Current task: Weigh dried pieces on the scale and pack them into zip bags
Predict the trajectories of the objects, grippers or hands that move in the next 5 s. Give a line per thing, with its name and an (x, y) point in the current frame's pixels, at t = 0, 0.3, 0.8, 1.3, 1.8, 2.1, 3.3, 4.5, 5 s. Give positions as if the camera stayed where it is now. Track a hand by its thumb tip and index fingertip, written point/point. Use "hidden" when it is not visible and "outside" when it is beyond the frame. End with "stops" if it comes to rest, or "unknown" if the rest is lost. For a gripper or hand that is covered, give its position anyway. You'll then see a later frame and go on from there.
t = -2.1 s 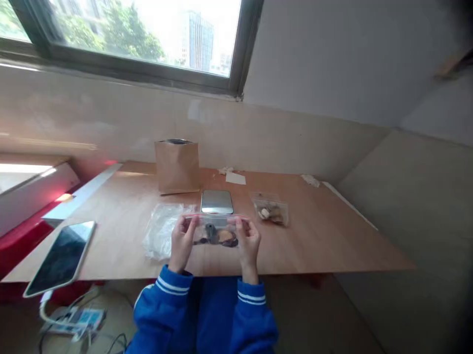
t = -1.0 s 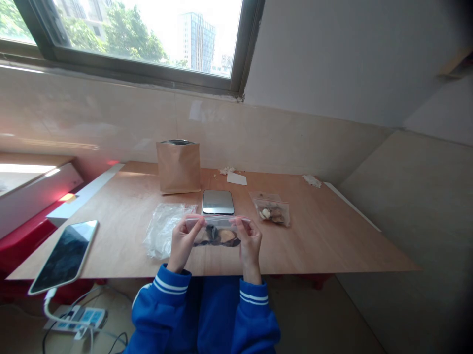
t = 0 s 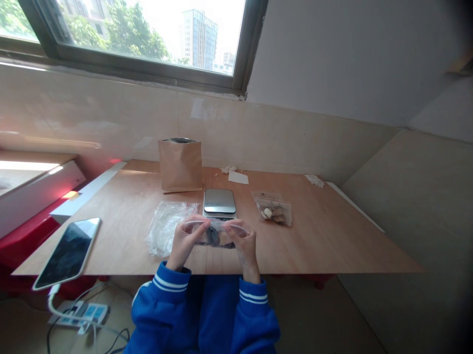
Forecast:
clear zip bag of dried pieces: (215, 234) (216, 234) (215, 236) (215, 235) (208, 233) (209, 233) (277, 225) stops
brown kraft paper pouch: (181, 165) (181, 165) (181, 165) (181, 165) (181, 165) (181, 165) (183, 169) (181, 197) (182, 195)
left hand: (209, 223)/(210, 224) (209, 222)/(210, 223) (212, 225)/(209, 230) (213, 224)/(214, 227) (188, 213)/(194, 223) (179, 210)/(192, 222) (177, 152)/(177, 155) (177, 203)/(184, 201) (180, 197)/(185, 196)
right hand: (224, 225)/(225, 226) (224, 224)/(224, 227) (216, 226)/(213, 227) (222, 222)/(215, 225) (226, 223)/(221, 226) (236, 221)/(228, 228) (268, 224)/(270, 212) unknown

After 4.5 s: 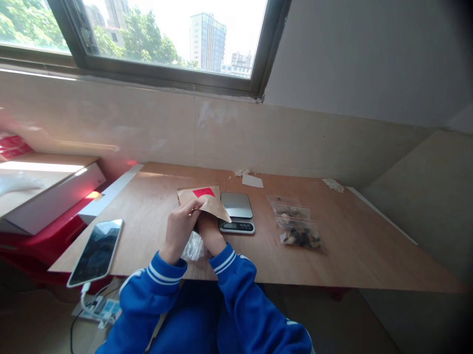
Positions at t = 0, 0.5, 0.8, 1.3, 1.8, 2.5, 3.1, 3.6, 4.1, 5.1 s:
brown kraft paper pouch: (202, 202) (203, 200) (205, 198) (207, 195) (205, 195) (204, 195) (204, 194) (203, 196) (204, 195) (201, 178)
handful of dried peel pieces: hidden hidden hidden (226, 227) (237, 202) (235, 202) (238, 198) stops
left hand: (199, 208)/(205, 206) (201, 202)/(205, 201) (200, 198)/(205, 197) (198, 191)/(201, 191) (194, 189)/(193, 189) (194, 190)/(194, 190) (196, 193)/(200, 191) (196, 202)/(203, 198) (197, 199)/(202, 195) (192, 167)/(191, 164)

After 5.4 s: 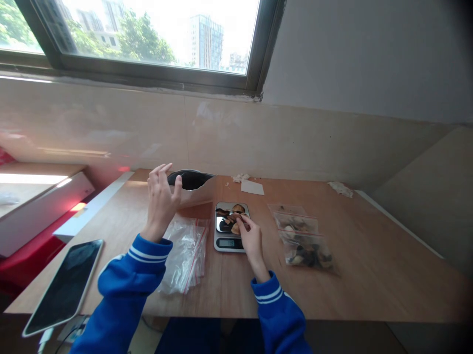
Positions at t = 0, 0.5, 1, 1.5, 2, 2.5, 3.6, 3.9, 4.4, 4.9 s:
brown kraft paper pouch: (191, 189) (190, 184) (189, 181) stops
small bunch of dried peel pieces: (234, 225) (265, 233) (265, 231) (242, 223) (240, 213) (243, 214) (245, 214) (246, 216) (252, 213) (263, 219)
left hand: (180, 177)/(174, 165) (178, 178)/(169, 163) (176, 182)/(167, 165) (183, 230)/(181, 223) (184, 234)/(183, 227) (183, 233)/(183, 229) (193, 241)/(196, 242) stops
right hand: (238, 216)/(236, 214) (268, 228)/(266, 229) (267, 222)/(264, 222) (246, 227)/(241, 226) (246, 214)/(238, 209) (267, 235)/(263, 226) (253, 220)/(254, 215) (252, 218)/(252, 220) (259, 213)/(259, 219) (269, 217)/(268, 214)

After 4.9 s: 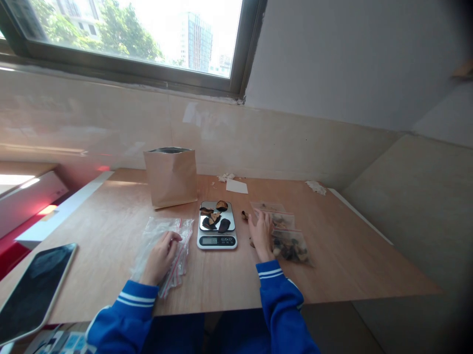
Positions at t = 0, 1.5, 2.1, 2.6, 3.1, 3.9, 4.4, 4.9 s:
left hand: (176, 240)/(179, 242) (176, 240)/(180, 244) (176, 240)/(180, 244) (176, 241)/(180, 245) (177, 241)/(180, 246) (177, 241)/(180, 246) (174, 191)/(178, 182) (183, 170)/(184, 161)
right hand: (250, 214)/(249, 211) (255, 242)/(248, 231) (236, 219)/(236, 208) (252, 242)/(247, 237) (250, 244)/(245, 240) (248, 246)/(241, 247) stops

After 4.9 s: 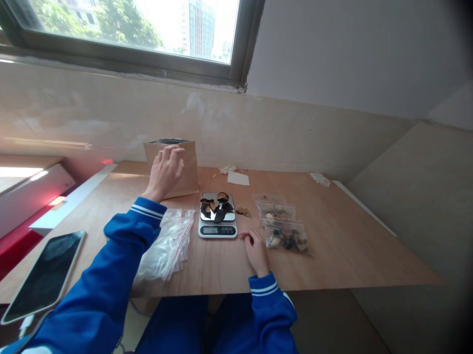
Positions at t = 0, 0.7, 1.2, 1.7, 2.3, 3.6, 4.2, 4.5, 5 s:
brown kraft paper pouch: (175, 169) hidden hidden (178, 187) (176, 168) stops
curled dried peel piece: (228, 207) (228, 207) (228, 207) (228, 207) (245, 216) (250, 229) (251, 229) (250, 230) hidden
right hand: (248, 236)/(240, 237) (247, 236)/(240, 237) (248, 236)/(240, 236) (238, 214)/(236, 208) (250, 218)/(250, 219) (258, 228)/(259, 225) (259, 229)/(258, 226) (260, 229)/(258, 226) (238, 223)/(236, 215)

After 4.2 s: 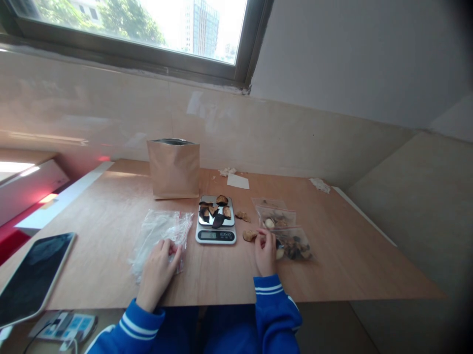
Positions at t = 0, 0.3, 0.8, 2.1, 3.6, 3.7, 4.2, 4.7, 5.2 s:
curled dried peel piece: (250, 235) (250, 236) hidden (247, 239) hidden hidden hidden (252, 235) (247, 222)
left hand: (180, 247)/(175, 255) (178, 246)/(173, 254) (177, 223)/(174, 226) (182, 237)/(183, 240) stops
right hand: (259, 236)/(257, 232) (260, 235)/(257, 232) (238, 229)/(235, 221) (245, 240)/(245, 233) (247, 230)/(243, 224) (252, 235)/(248, 229) (253, 238)/(251, 232) (253, 238)/(251, 230) (248, 213)/(241, 212)

